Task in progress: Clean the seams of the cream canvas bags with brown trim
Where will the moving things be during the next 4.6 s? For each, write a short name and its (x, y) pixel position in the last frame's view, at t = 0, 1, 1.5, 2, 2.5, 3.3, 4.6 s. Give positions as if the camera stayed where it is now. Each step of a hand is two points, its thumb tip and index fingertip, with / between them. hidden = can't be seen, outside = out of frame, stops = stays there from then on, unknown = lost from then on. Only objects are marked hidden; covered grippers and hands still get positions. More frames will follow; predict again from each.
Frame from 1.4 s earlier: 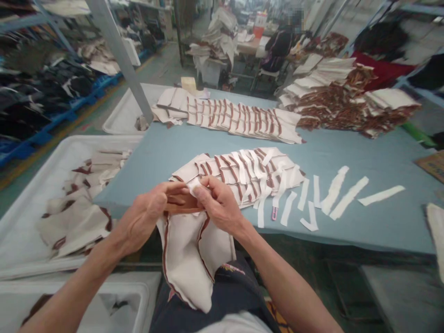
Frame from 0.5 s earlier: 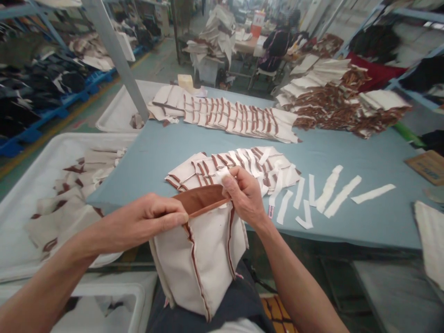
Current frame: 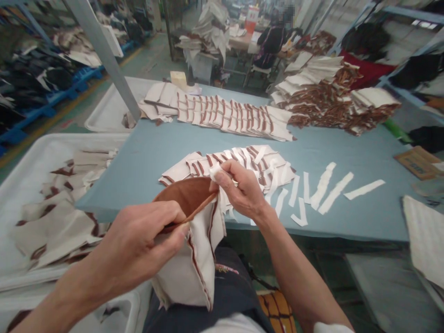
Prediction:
cream canvas bag with brown trim: (191, 245) (191, 259) (205, 251) (211, 249) (208, 245) (194, 240) (200, 247)
white tape strip: (216, 173) (191, 188) (224, 176) (226, 179) (221, 175) (200, 194) (205, 213)
left hand: (180, 221)/(173, 238) (198, 217)/(189, 235) (180, 201)/(182, 229) (191, 224)/(186, 233) (187, 214)/(185, 225) (191, 209)/(190, 225) (185, 225)/(189, 238)
right hand: (212, 174)/(216, 185) (190, 191)/(200, 202) (220, 178)/(226, 191) (226, 177)/(226, 191) (220, 174)/(222, 187) (194, 197)/(202, 208) (194, 224)/(206, 226)

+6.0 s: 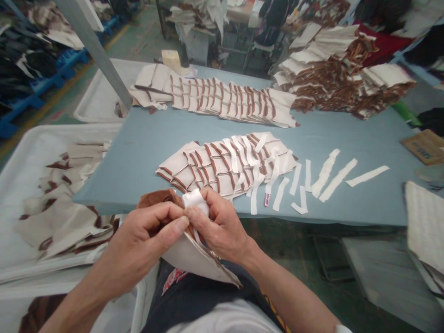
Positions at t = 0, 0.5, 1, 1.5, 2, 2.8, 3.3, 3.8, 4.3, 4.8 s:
cream canvas bag with brown trim: (189, 248) (190, 233) (183, 235) (184, 238) (187, 237) (187, 240) (185, 242) (185, 245) (186, 241) (189, 240)
white tape strip: (195, 201) (199, 208) (193, 212) (197, 219) (200, 219) (195, 217) (194, 222) (191, 224) (195, 224) (189, 227)
left hand: (189, 219)/(182, 240) (186, 207)/(187, 219) (179, 211)/(184, 225) (179, 215)/(180, 233) (180, 215)/(180, 230) (180, 217)/(183, 227) (181, 229)/(179, 229) (179, 231)/(180, 231) (172, 231)/(183, 232) (172, 229)/(182, 230)
right hand: (180, 211)/(192, 214) (194, 204)/(205, 221) (187, 211)/(196, 218) (189, 218)/(199, 224) (187, 220)/(201, 226) (184, 218)/(202, 227) (182, 222)/(201, 229) (180, 223)/(200, 232) (187, 222)/(189, 223) (184, 220)/(194, 220)

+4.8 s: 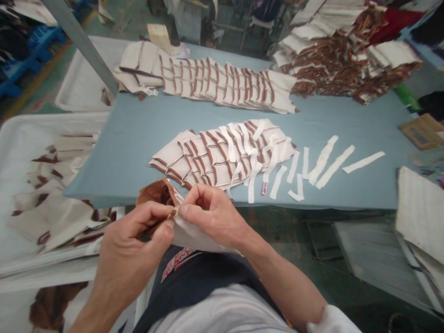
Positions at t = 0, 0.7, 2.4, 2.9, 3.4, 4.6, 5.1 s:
cream canvas bag with brown trim: (184, 231) (179, 233) (188, 253) (186, 255) (193, 264) (192, 277) (192, 305)
white tape strip: (183, 218) (184, 225) (198, 278) (200, 281) (212, 316) outside outside
right hand: (177, 211)/(188, 211) (179, 201)/(172, 203) (191, 234)/(194, 237) (194, 239)/(196, 243) (199, 262)/(208, 268) (207, 318)/(221, 312) outside

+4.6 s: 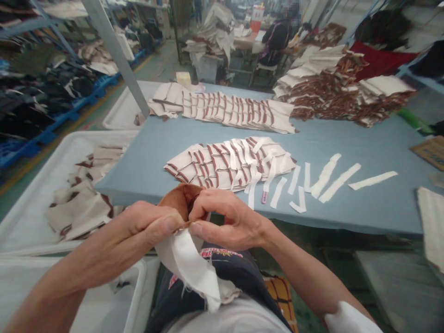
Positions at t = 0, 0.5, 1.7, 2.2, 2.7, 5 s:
cream canvas bag with brown trim: (186, 250) (191, 269) hidden (57, 192) stops
white tape strip: (196, 265) (179, 275) hidden hidden hidden hidden
cream canvas bag with brown trim: (184, 162) (184, 162) (184, 162) (184, 162) (180, 158) (104, 183)
left hand: (178, 216)/(160, 249) (171, 244)/(139, 269) unknown
right hand: (188, 227)/(199, 234) (161, 242)/(180, 245) (200, 194)/(204, 208) (199, 207)/(201, 209) (192, 194)/(192, 197) unknown

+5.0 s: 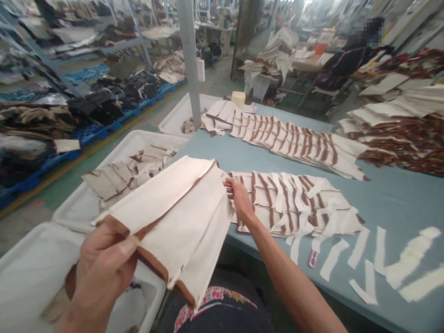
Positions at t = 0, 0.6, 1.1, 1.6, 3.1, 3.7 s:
cream canvas bag with brown trim: (170, 222) (249, 288) (262, 301) outside (241, 304) (256, 281)
left hand: (145, 234)/(144, 222) (234, 332)/outside (257, 318)/(254, 331) outside (240, 277)/(241, 282) (272, 309)/(260, 311)

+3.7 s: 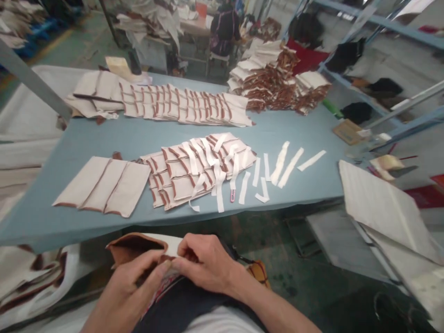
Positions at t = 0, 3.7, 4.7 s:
cream canvas bag with brown trim: (153, 252) hidden (128, 270)
white tape strip: (196, 194) (187, 187) (143, 249)
right hand: (166, 266)/(180, 264) (181, 188)/(181, 199) (125, 280)/(143, 261)

